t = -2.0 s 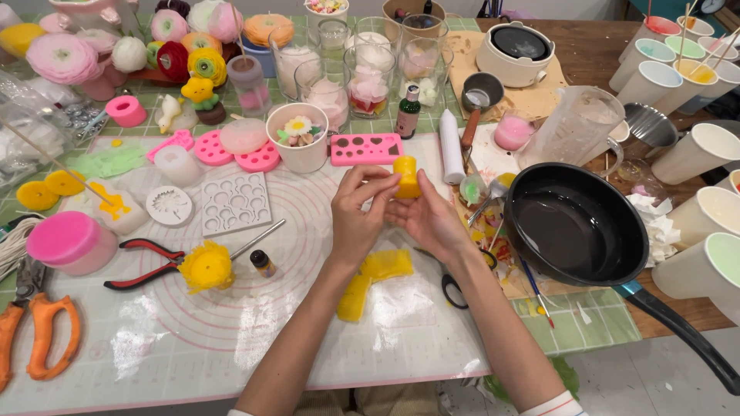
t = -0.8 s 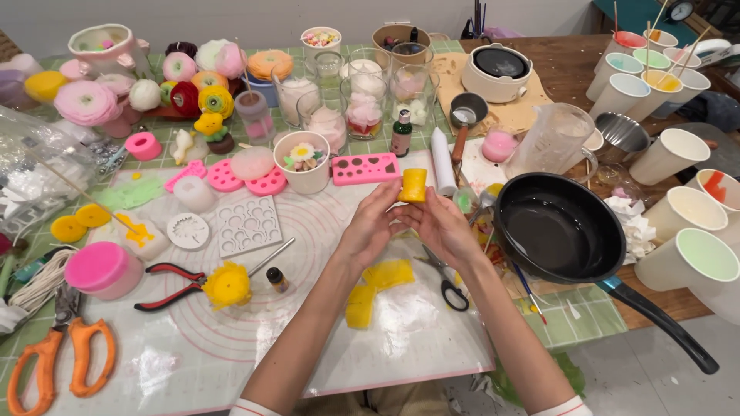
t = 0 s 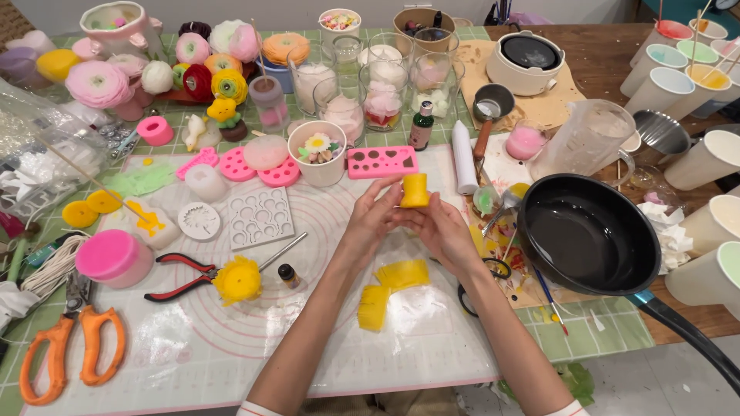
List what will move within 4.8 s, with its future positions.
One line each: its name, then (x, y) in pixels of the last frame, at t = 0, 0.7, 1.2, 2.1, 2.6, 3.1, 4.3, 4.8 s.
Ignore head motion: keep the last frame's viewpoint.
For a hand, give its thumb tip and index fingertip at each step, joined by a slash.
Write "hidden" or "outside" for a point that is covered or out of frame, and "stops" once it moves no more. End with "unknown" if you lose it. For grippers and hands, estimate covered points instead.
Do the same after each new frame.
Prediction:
yellow wax flower core: (414, 191) (416, 189) (421, 199) (432, 212) (450, 211) (468, 207) (426, 199) (424, 201)
yellow fringed wax strip: (388, 285) (388, 285) (388, 285) (393, 229) (407, 220) (429, 201) (608, 225) (608, 231)
left hand: (400, 194)/(404, 182) (405, 201)/(406, 187) (399, 209)/(401, 194) (377, 215)/(382, 209) (405, 205)/(404, 206) (431, 203)/(423, 194) (586, 221)/(586, 217) (580, 228)/(582, 221)
right hand: (435, 194)/(403, 195) (442, 191)/(413, 186) (414, 217)/(424, 185) (412, 224)/(412, 219) (420, 218)/(428, 210) (439, 205)/(448, 198) (440, 193)/(415, 192) (437, 197)/(415, 195)

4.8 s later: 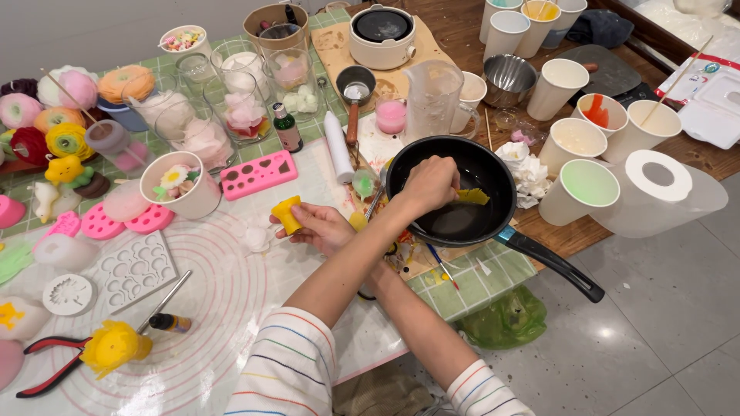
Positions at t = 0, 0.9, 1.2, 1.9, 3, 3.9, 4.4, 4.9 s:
yellow wax flower core: (288, 215) (296, 205) (302, 201) (301, 213) (287, 229) (276, 236) stops
yellow fringed wax strip: (467, 196) (450, 198) (446, 184) (265, 213) (257, 228) (245, 230) stops
left hand: (453, 196)/(452, 190) (453, 190)/(450, 186) (446, 179)/(445, 175) (278, 200)/(275, 199) (270, 226)/(271, 219) (262, 235)/(262, 224) (260, 240)/(259, 227) (263, 242)/(261, 232)
right hand: (298, 208)/(279, 211) (308, 202)/(288, 199) (316, 196)/(295, 195) (335, 187)/(290, 198) (296, 212)/(273, 212) (282, 225)/(264, 211) (278, 232)/(267, 205) (284, 226)/(270, 207)

